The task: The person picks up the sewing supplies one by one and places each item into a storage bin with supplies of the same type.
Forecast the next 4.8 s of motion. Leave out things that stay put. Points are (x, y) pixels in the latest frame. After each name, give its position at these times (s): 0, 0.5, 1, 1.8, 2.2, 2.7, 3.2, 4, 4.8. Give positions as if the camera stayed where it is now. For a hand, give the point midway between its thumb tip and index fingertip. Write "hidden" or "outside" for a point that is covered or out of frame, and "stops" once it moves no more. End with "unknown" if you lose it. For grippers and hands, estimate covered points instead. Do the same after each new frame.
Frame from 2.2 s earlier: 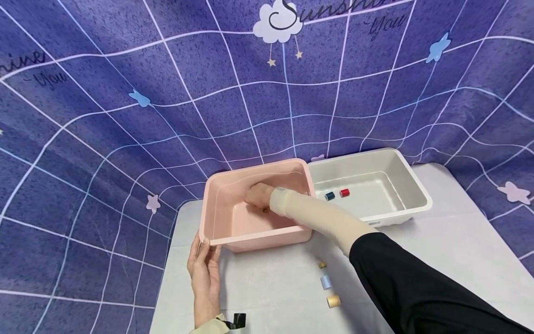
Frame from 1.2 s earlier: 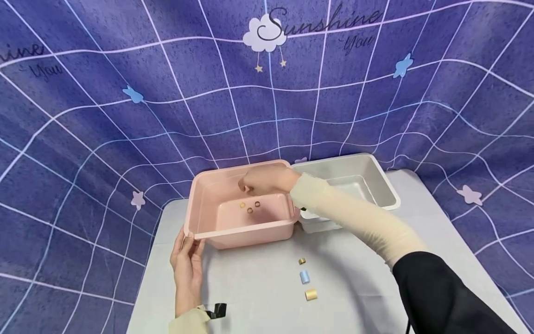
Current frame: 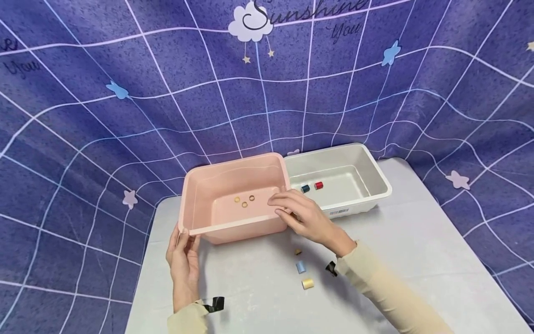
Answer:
right hand: (267, 208) (284, 224) (294, 236) (291, 252) (291, 251) (289, 251) (294, 246) stops

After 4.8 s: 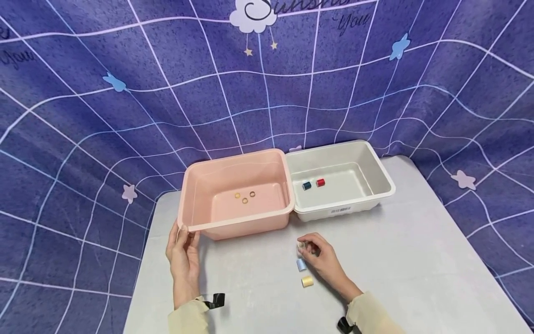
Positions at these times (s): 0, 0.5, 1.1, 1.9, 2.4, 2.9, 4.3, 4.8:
gold ring thimble: (300, 245) (293, 242) (287, 230) (274, 204) (262, 189) (249, 180) (238, 186) (240, 189)
right hand: (293, 246) (285, 243) (279, 231) (265, 206) (253, 191) (239, 181) (240, 189) (239, 193)

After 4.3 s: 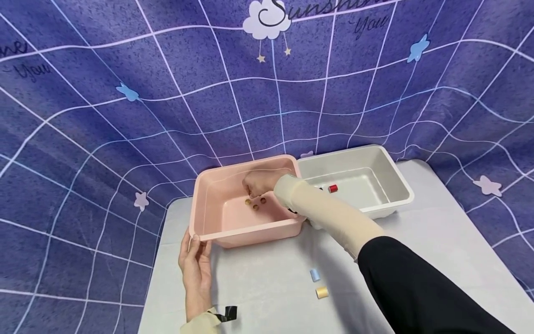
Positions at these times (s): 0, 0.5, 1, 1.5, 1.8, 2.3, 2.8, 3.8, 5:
gold ring thimble: (249, 193) (251, 195) hidden hidden hidden (257, 201) stops
right hand: (251, 195) (250, 200) (248, 200) (249, 201) (249, 201) (246, 188) (271, 205) (336, 251) (324, 265)

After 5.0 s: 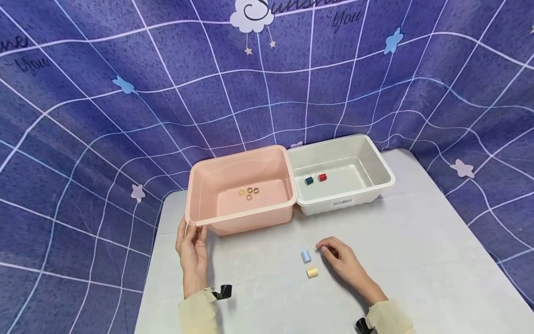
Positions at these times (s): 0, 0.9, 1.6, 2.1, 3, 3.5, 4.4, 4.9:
light blue thread spool: (305, 256) (306, 256) (305, 257) (305, 252) (317, 211) (324, 177) (325, 159) (328, 164)
right hand: (313, 248) (299, 254) (297, 257) (297, 252) (309, 211) (319, 177) (318, 159) (322, 169)

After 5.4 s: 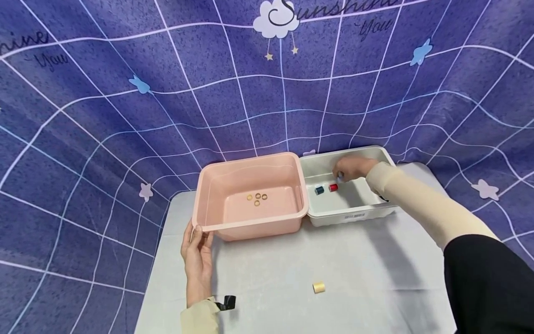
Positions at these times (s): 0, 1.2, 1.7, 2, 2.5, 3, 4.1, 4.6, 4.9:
left hand: (191, 221) (191, 222) (191, 221) (191, 221) (192, 222) (190, 231) (242, 246) (284, 254) (305, 265)
right hand: (337, 179) (340, 179) (341, 176) (341, 178) (363, 179) (391, 180) (398, 188) stops

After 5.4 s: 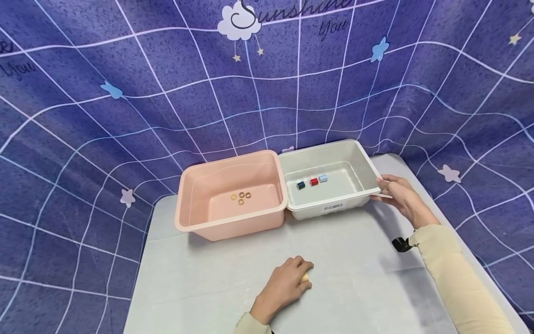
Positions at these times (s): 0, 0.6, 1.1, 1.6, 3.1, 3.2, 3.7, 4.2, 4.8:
yellow thread spool: (305, 277) hidden hidden hidden (333, 172) (333, 173) hidden hidden hidden
left hand: (307, 274) (296, 274) (303, 251) (316, 227) (324, 173) (325, 174) (329, 175) (334, 174) (331, 178)

